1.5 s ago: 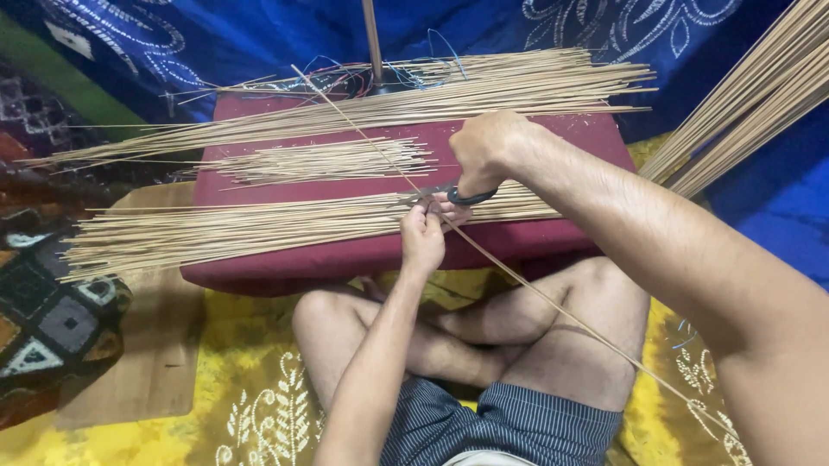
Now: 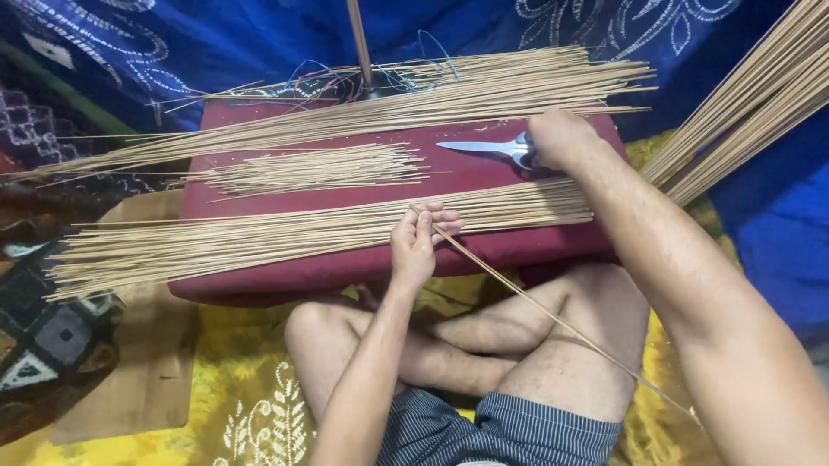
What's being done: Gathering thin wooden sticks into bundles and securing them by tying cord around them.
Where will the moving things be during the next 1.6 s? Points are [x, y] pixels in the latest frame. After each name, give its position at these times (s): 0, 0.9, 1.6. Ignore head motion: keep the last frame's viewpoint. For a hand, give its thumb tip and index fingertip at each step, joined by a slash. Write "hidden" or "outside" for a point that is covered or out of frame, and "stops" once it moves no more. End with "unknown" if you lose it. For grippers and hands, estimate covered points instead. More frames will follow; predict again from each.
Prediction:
black-handled scissors: [503, 149] [516, 159] [516, 159]
long thin wooden stick: [557, 317] [574, 260] [632, 226]
left hand: [421, 213]/[438, 205] [301, 184]/[312, 169] [442, 236]/[450, 224]
right hand: [539, 163]/[544, 143] [509, 239]/[495, 245] [485, 228]/[472, 228]

